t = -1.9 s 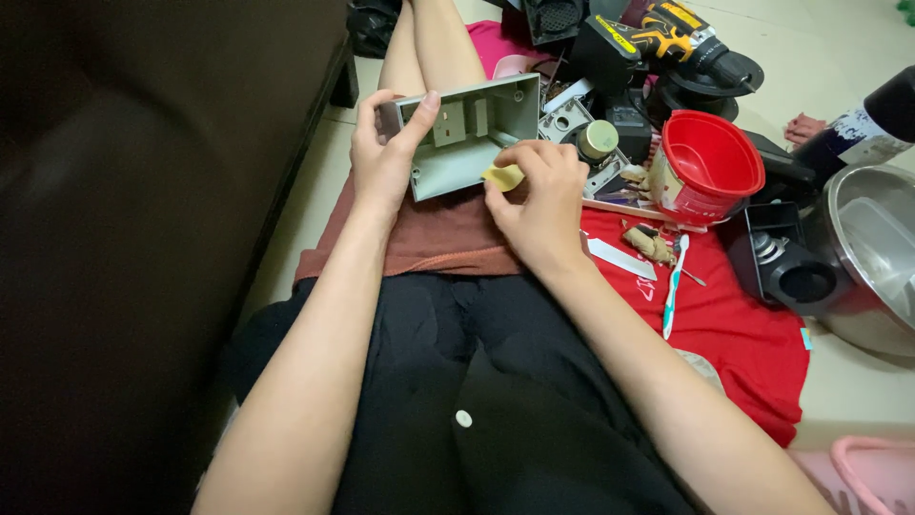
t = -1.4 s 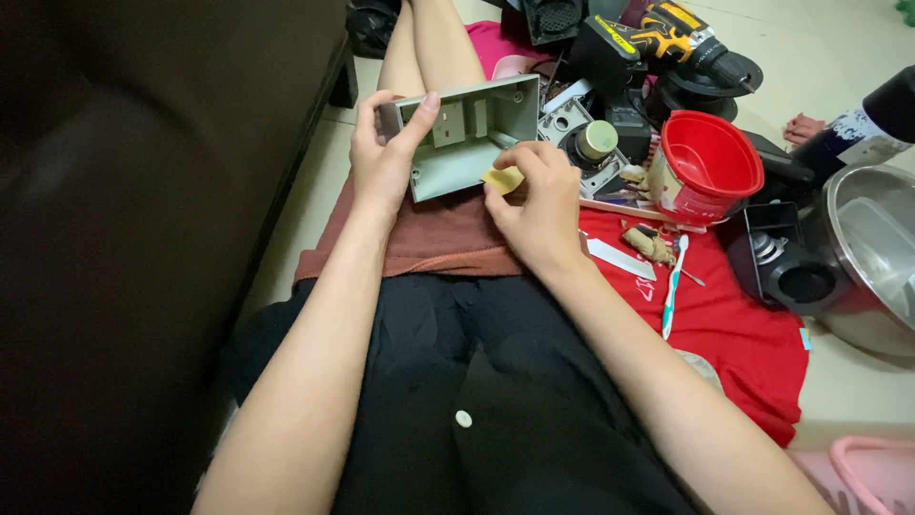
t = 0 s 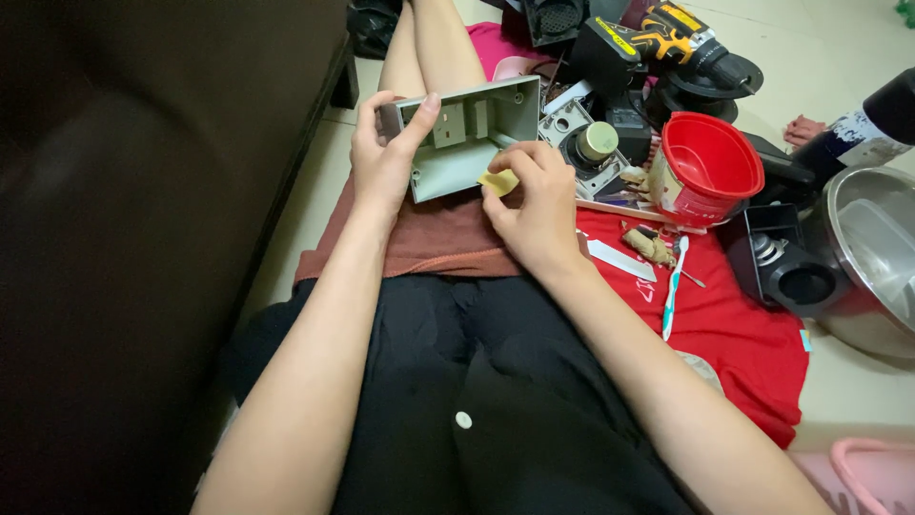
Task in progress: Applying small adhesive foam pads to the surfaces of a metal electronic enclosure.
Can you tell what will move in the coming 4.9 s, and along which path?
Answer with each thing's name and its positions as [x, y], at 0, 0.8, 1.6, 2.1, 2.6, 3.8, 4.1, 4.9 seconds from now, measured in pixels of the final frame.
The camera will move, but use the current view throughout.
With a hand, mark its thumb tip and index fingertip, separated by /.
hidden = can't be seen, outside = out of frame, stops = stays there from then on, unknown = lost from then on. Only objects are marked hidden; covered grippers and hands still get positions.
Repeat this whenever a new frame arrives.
gray open box enclosure: [465, 136] [464, 135] [464, 138] [466, 138] [465, 136] [465, 136] [448, 124] [451, 108]
small yellow pad: [499, 182] [512, 178] [527, 168] [526, 172] [528, 170] [521, 152] [509, 153] [498, 111]
left hand: [431, 107]/[402, 97] [432, 107]/[404, 98] [432, 109]/[405, 101] [432, 110]/[403, 99] [432, 107]/[402, 98] [436, 112]/[400, 95] [424, 103]/[366, 88] [411, 103]/[374, 105]
right hand: [491, 191]/[494, 171] [503, 187]/[505, 170] [515, 174]/[522, 156] [514, 179]/[522, 161] [515, 179]/[522, 165] [511, 175]/[508, 167] [510, 175]/[507, 160] [509, 111]/[517, 112]

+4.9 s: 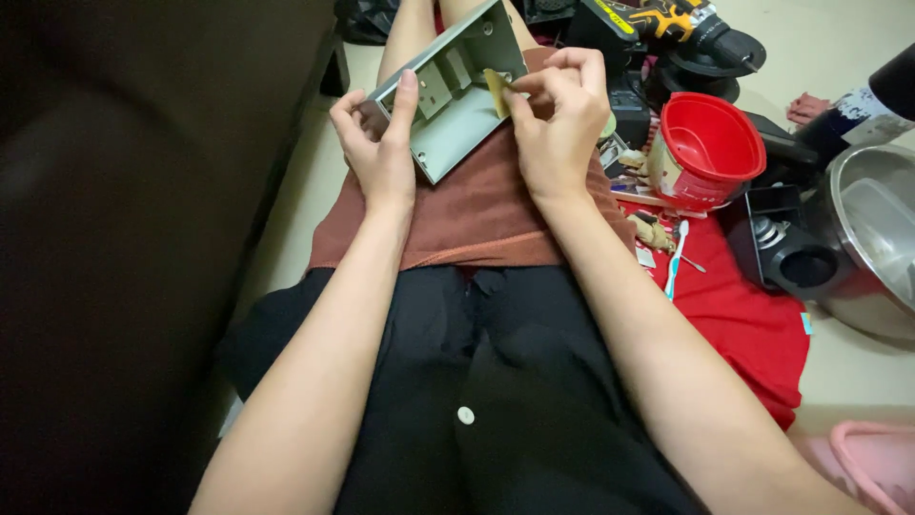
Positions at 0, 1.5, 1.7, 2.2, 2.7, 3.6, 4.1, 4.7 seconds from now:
gray open box enclosure: [449, 92] [473, 134] [472, 136] [471, 131] [469, 134] [462, 131] [461, 126] [466, 134]
small yellow pad: [497, 93] hidden hidden [510, 123] hidden hidden hidden [496, 165]
left hand: [407, 87]/[369, 90] [455, 86]/[404, 92] [456, 89]/[410, 95] [452, 80]/[411, 94] [451, 78]/[415, 93] [427, 80]/[398, 93] [424, 75]/[398, 95] [442, 80]/[410, 93]
right hand: [509, 92]/[517, 93] [507, 148]/[490, 142] [506, 145]/[489, 133] [509, 123]/[496, 116] [508, 139]/[507, 126] [503, 150]/[505, 142] [499, 137]/[501, 128] [501, 155]/[498, 150]

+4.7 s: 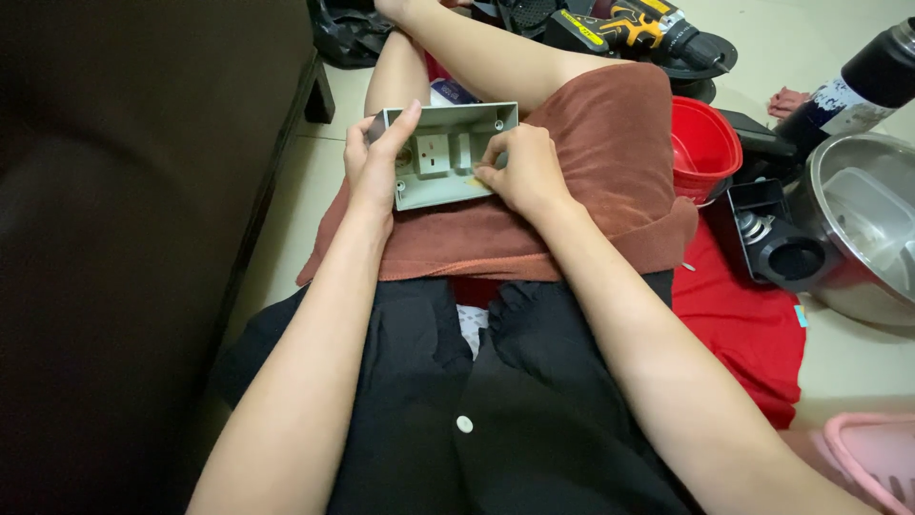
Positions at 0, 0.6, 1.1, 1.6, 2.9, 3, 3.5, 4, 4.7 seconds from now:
gray open box enclosure: [448, 154] [441, 155] [435, 149] [410, 166] [398, 154] [409, 145] [429, 146] [467, 130] [363, 185]
small yellow pad: [479, 182] [476, 156] [478, 160] hidden hidden hidden hidden hidden [429, 153]
left hand: [421, 106]/[392, 118] [418, 108]/[387, 120] [397, 104]/[379, 118] [377, 131]/[353, 139] [326, 168]/[343, 152] [332, 150]/[343, 142] [347, 125]/[332, 89] [421, 182]/[416, 180] [339, 209]/[351, 159]
right hand: [483, 172]/[480, 167] [483, 149]/[482, 144] [486, 152]/[488, 151] [469, 146]/[459, 157] [482, 93]/[477, 91] [507, 92]/[503, 82] [511, 123]/[498, 114] [520, 109]/[516, 109] [435, 137]/[453, 143]

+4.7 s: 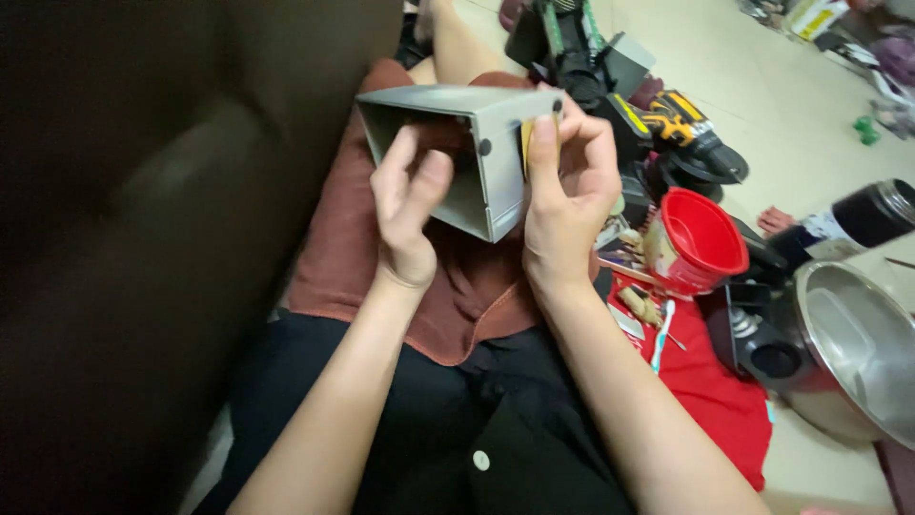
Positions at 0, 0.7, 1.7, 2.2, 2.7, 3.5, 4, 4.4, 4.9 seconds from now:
gray open box enclosure: [460, 150] [444, 124] [492, 152] [486, 157] stops
small yellow pad: [526, 143] hidden [498, 173] [490, 176] [514, 167] [532, 173] [522, 176] [507, 189] [508, 188]
left hand: [438, 163]/[455, 125] [492, 208]/[473, 161] [487, 200]/[465, 208] [485, 207]/[455, 214] [482, 209]/[462, 214] [483, 205]/[466, 208] [480, 205]/[467, 207] [479, 206]/[463, 211] [480, 206]/[460, 211]
right hand: [539, 131]/[549, 142] [489, 180]/[507, 193] [494, 166]/[506, 154] [498, 171]/[504, 178] [523, 162]/[523, 172] [552, 163]/[548, 175] [537, 167]/[533, 180] [520, 182]/[517, 188] [523, 183]/[520, 189]

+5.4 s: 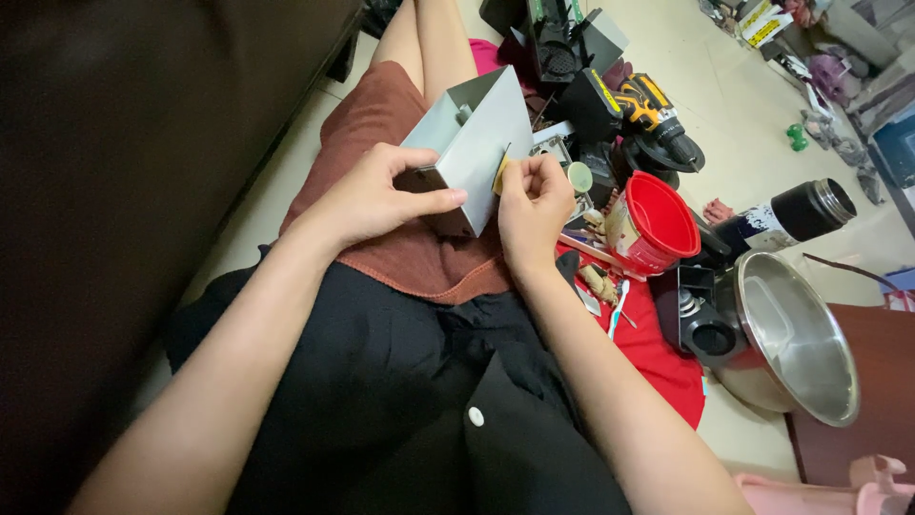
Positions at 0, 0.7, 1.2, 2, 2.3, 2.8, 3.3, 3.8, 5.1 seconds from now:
small yellow pad: [500, 175] [487, 176] [506, 167] [507, 157] [505, 156] [504, 156] [492, 156] [514, 159] [505, 161]
right hand: [517, 168]/[512, 178] [502, 165]/[501, 178] [521, 160]/[517, 172] [527, 150]/[522, 163] [520, 149]/[517, 160] [518, 148]/[514, 161] [501, 149]/[499, 162] [532, 154]/[530, 168] [519, 148]/[515, 164]

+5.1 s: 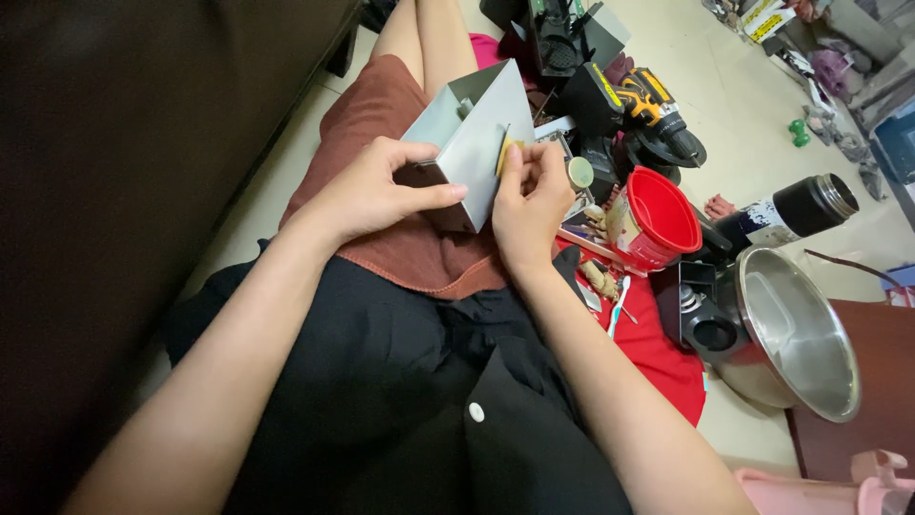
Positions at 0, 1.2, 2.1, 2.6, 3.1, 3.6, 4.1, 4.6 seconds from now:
right hand: [518, 142]/[515, 158] [536, 150]/[533, 161] [534, 147]/[531, 158] [522, 145]/[518, 158] [520, 145]/[519, 158] [525, 155]/[522, 170] [513, 149]/[509, 164] [526, 157]/[521, 171]

